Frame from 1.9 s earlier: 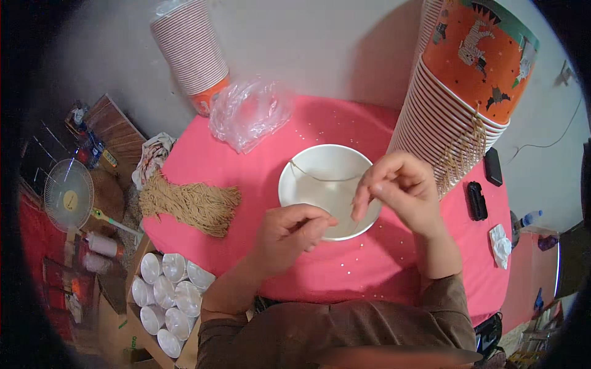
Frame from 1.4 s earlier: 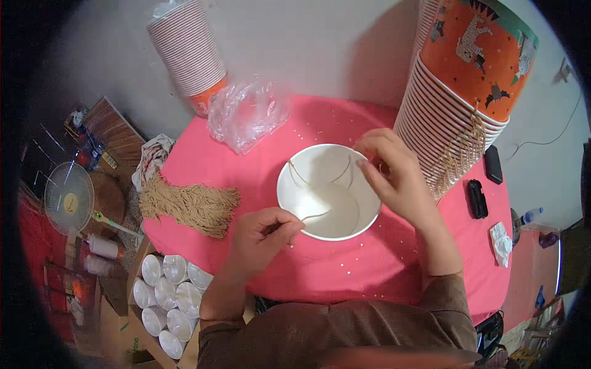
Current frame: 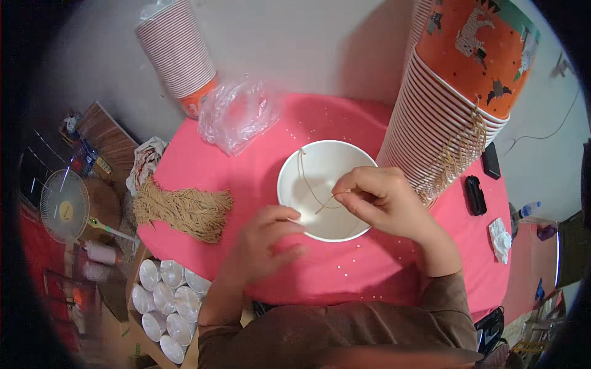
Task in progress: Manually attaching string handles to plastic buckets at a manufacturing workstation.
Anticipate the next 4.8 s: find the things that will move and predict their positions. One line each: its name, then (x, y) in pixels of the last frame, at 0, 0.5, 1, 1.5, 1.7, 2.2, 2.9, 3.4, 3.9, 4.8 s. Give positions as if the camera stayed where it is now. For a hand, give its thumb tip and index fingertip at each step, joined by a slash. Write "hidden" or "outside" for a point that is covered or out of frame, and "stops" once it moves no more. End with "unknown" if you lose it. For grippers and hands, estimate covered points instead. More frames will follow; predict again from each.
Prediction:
orange Halloween bucket with white interior: (327, 191) (329, 201) (329, 192) (333, 181) (342, 180) (332, 176) (330, 177) (330, 177) (321, 171) (325, 179)
tan twine handle: (319, 199) (330, 181) (330, 179) (338, 169) (334, 202) (329, 176) (336, 178) (344, 176) (336, 176) (343, 175)
left hand: (305, 246)/(301, 230) (291, 216)/(286, 202) (332, 263)/(332, 248) (329, 237)/(331, 224) (326, 236)/(327, 224) (322, 226)/(315, 217) (317, 225)/(311, 216) (309, 223)/(304, 209) (301, 220)/(301, 208) (310, 231)/(308, 218)
right hand: (344, 194)/(344, 194) (340, 198)/(340, 195) (339, 201)/(340, 199) (335, 207)/(335, 203) (330, 211)/(330, 208) (326, 216)/(324, 211) (326, 217)/(323, 213) (328, 220)/(323, 214) (331, 224)/(328, 218) (331, 223)/(328, 218)

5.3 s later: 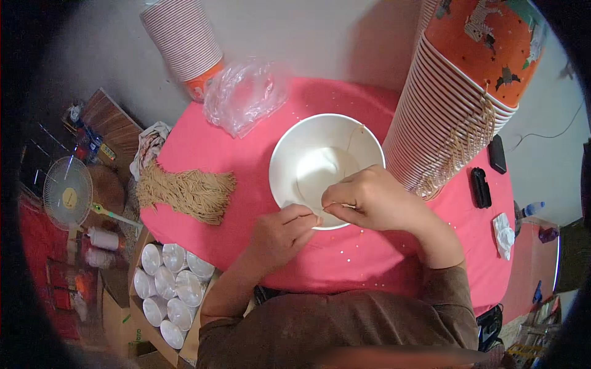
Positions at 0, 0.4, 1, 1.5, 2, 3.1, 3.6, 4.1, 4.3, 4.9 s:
orange Halloween bucket with white interior: (326, 172) (326, 173) (326, 167) (327, 160) (324, 158) (346, 175) (344, 176) (345, 147) (343, 148) (341, 150)
tan twine handle: (344, 171) (343, 160) (342, 142) (343, 134) (339, 137) (358, 130) (355, 130) (343, 144) stops
left hand: (313, 229)/(318, 220) (313, 231)/(315, 220) (307, 199)/(314, 193) (317, 201)/(332, 192) (316, 200)/(324, 193) (312, 161)/(325, 155) (306, 164)/(313, 160) (307, 210)/(319, 196) (306, 215)/(320, 200) (306, 216)/(319, 202)

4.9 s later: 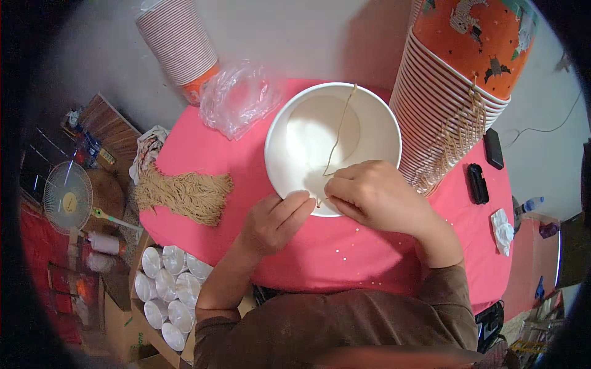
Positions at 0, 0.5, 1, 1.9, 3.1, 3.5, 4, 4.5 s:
orange Halloween bucket with white interior: (332, 149) (332, 150) (331, 155) (330, 145) (333, 144) (334, 142) (326, 149) (320, 165)
tan twine handle: (333, 147) (331, 148) (322, 150) (344, 150) (348, 150) (345, 151) (340, 152) (320, 175)
left hand: (300, 215)/(312, 201) (299, 214)/(311, 200) (303, 214)/(313, 199) (296, 208)/(308, 196) (300, 209)/(311, 197) (301, 207)/(310, 194) (309, 196)/(305, 188) (257, 170)/(257, 162)
right hand: (335, 200)/(343, 194) (337, 203)/(345, 198) (334, 196)/(339, 191) (330, 199)/(337, 195) (333, 202)/(338, 196) (329, 208)/(328, 197) (327, 199)/(321, 187) (341, 181)/(339, 168)

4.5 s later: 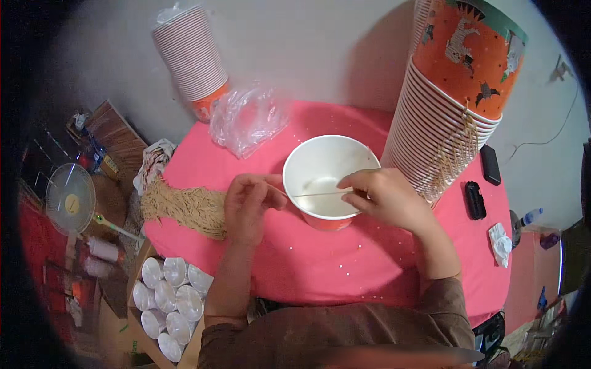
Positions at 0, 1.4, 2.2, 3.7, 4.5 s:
orange Halloween bucket with white interior: (331, 183) (312, 200) stops
tan twine handle: (328, 193) (306, 186) (297, 202) (295, 202) (310, 207)
left hand: (269, 186)/(269, 179) (285, 197)/(291, 192) (296, 205)/(294, 205) (286, 200)/(290, 202) (297, 209)/(296, 200)
right hand: (347, 199)/(346, 187) (320, 188)/(321, 182) (303, 201)/(305, 199) (302, 208)/(299, 201) (328, 212)/(328, 204)

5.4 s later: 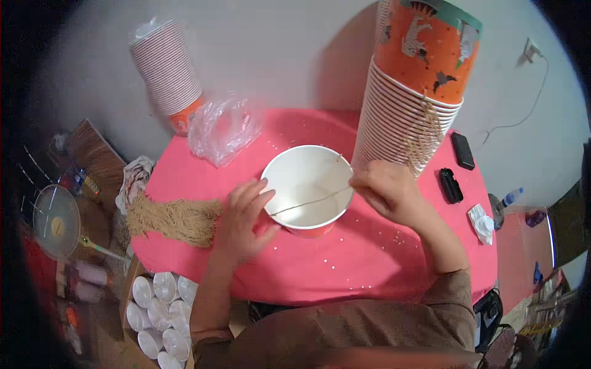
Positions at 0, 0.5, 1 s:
orange Halloween bucket with white interior: (307, 189) (314, 196) (462, 1)
tan twine handle: (316, 200) (312, 177) hidden
left hand: (271, 220)/(271, 207) (261, 183)/(266, 169) (365, 32)/outside
right hand: (358, 192)/(356, 183) (348, 233)/(330, 205) unknown

